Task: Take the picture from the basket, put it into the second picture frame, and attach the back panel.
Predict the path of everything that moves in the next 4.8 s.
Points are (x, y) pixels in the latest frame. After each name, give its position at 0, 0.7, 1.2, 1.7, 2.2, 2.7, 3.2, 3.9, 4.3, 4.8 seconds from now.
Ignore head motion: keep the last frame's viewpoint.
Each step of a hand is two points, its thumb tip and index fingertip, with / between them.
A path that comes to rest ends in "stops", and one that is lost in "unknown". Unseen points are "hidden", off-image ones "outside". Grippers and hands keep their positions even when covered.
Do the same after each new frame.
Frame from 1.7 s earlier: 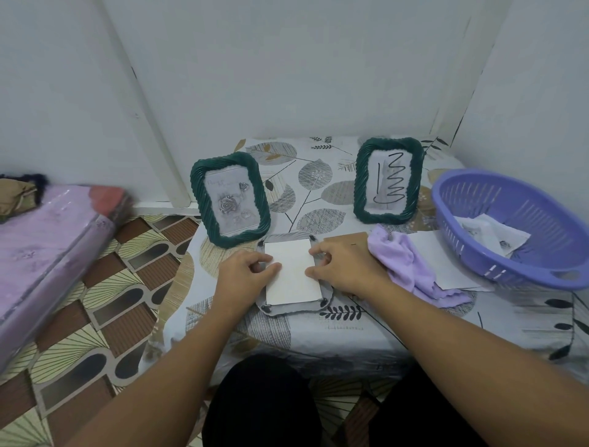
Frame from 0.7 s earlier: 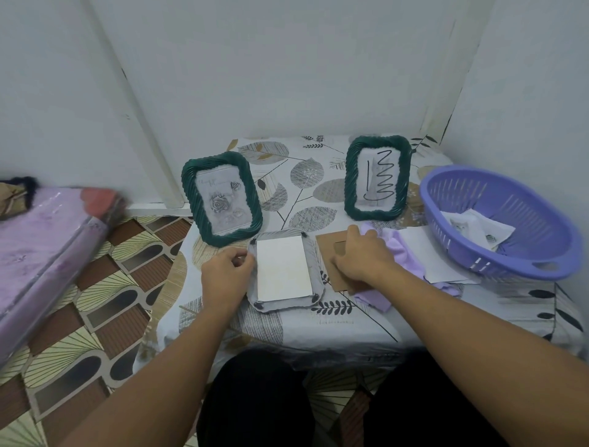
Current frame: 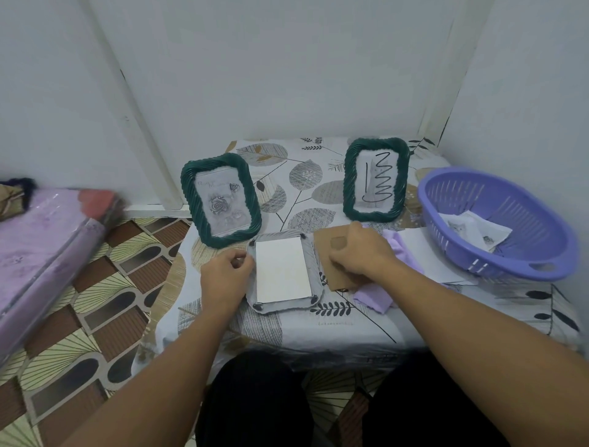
brown cardboard back panel: (341, 257) (301, 231) (278, 253) (282, 264) (280, 268) stops
left hand: (247, 255)/(249, 256) (275, 217)/(283, 229) (258, 241)/(261, 251) (269, 254)/(259, 265) (267, 259)/(255, 264) (266, 265)/(255, 257) (267, 265)/(256, 259) (263, 248)/(249, 241) stops
right hand: (334, 252)/(352, 236) (292, 220)/(314, 205) (294, 246)/(297, 231) (299, 258)/(302, 248) (295, 262)/(300, 254) (293, 269)/(298, 254) (294, 269)/(300, 253) (293, 250)/(302, 238) stops

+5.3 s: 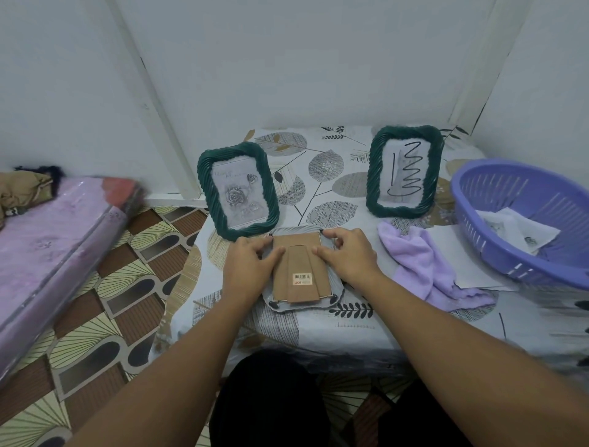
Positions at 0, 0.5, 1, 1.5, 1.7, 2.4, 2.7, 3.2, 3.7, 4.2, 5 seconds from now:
left hand: (281, 245)/(270, 234) (281, 245)/(269, 235) (282, 244)/(269, 234) (283, 246)/(272, 234) (283, 246)/(274, 236) (284, 245)/(268, 239) (284, 246)/(268, 239) (284, 245)/(270, 239) (284, 245)/(269, 241) (284, 283)/(281, 282) (281, 299)/(276, 301)
right hand: (313, 245)/(323, 230) (311, 246)/(322, 233) (308, 241)/(306, 223) (285, 258)/(291, 244) (286, 259)/(292, 244) (294, 259)/(325, 232) (294, 259)/(320, 235) (295, 258)/(320, 231) (288, 281)/(294, 254) (289, 283)/(295, 258) (290, 283)/(296, 258)

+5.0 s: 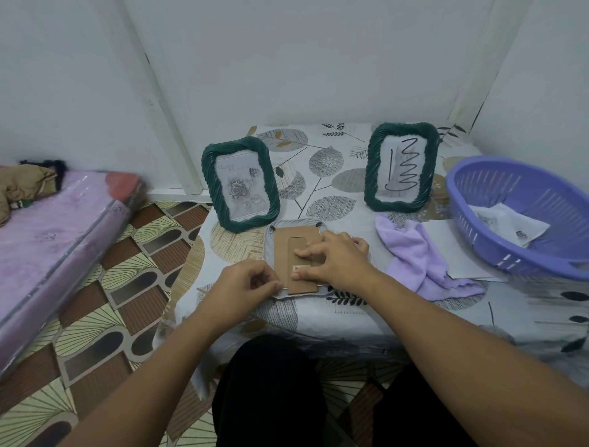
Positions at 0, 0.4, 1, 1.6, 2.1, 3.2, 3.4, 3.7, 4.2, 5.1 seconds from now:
gray picture frame: (299, 259) (299, 259) (299, 259) (299, 259) (299, 259) (300, 259) (300, 258) (299, 255) (288, 221) (330, 249)
left hand: (280, 287)/(276, 288) (282, 261)/(281, 263) (298, 263)/(298, 256) (302, 264)/(297, 257) (303, 265)/(298, 258) (273, 248)/(263, 240) (271, 249)/(265, 245) (297, 224)/(286, 227) (303, 219)/(292, 221) (305, 250)/(292, 257)
right hand: (290, 271)/(296, 249) (288, 271)/(294, 249) (308, 264)/(308, 255) (320, 293)/(322, 277) (323, 288)/(329, 276) (328, 246)/(338, 241) (329, 252)/(334, 250) (323, 229)/(318, 242) (342, 205)/(318, 213) (344, 230)/(346, 234)

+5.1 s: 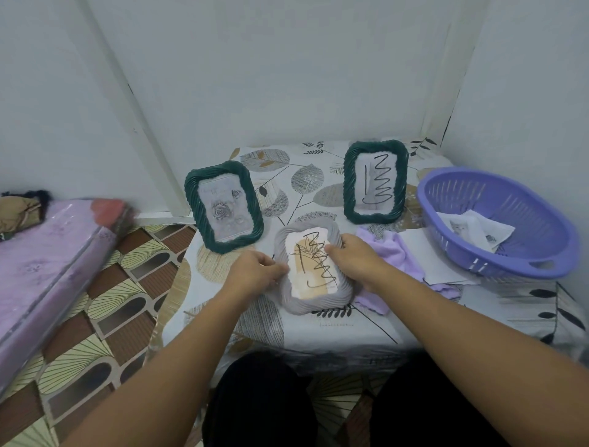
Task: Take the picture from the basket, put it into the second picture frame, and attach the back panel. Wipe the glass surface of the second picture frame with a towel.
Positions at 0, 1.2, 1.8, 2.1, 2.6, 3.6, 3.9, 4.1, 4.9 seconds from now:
light purple towel: (394, 265) (392, 275) (382, 268) (375, 267) (383, 270) (370, 238) (374, 247) (381, 243) (376, 242)
left hand: (289, 266)/(276, 273) (287, 259)/(281, 254) (287, 258)/(282, 254) (287, 259)/(282, 255) (286, 258)/(281, 255) (290, 243)/(283, 242) (363, 219)/(355, 207) (365, 201)/(369, 206) (305, 226)/(300, 225)
right hand: (325, 244)/(328, 248) (372, 297)/(362, 285) (346, 262)/(360, 260) (347, 276)/(364, 278) (349, 274)/(353, 281) (378, 176)/(369, 201) (361, 186)/(359, 211) (367, 198)/(374, 217) (371, 206)/(364, 203)

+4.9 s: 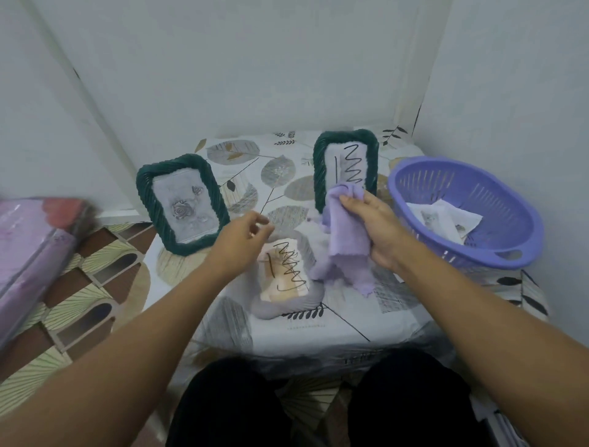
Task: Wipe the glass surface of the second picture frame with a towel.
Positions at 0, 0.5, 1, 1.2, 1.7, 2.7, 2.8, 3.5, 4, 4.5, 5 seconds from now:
light purple towel: (346, 238) (317, 268) (299, 264) (299, 266) (300, 266) (298, 267) (298, 268) (297, 271) (301, 273) (300, 273) (306, 277)
left hand: (272, 224)/(268, 222) (249, 252)/(248, 243) (251, 251)/(248, 243) (252, 251)/(247, 244) (252, 252)/(249, 245) stops
right hand: (340, 200)/(333, 197) (286, 240)/(299, 255) (270, 250)/(281, 238) (265, 252)/(261, 243) (266, 250)/(265, 247) (266, 247)/(261, 245) (267, 248)/(260, 246) (266, 252)/(261, 251) (269, 256)/(265, 254) (264, 255)/(263, 253) (267, 253)/(271, 258)

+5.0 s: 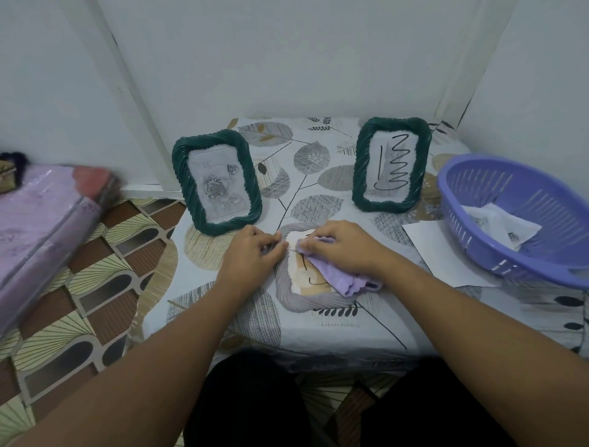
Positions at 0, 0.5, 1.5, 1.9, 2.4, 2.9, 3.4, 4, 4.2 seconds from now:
light purple towel: (341, 272) (338, 273) (337, 269) (334, 269) (343, 280) (342, 280) (354, 258) (343, 256) (344, 257)
right hand: (301, 242)/(304, 248) (298, 251)/(299, 247) (300, 246)/(302, 243) (295, 250)/(296, 247) (300, 263)/(301, 258) (299, 263)/(300, 258) (324, 226)/(323, 223) (308, 228)/(309, 226) (308, 229)/(309, 227)

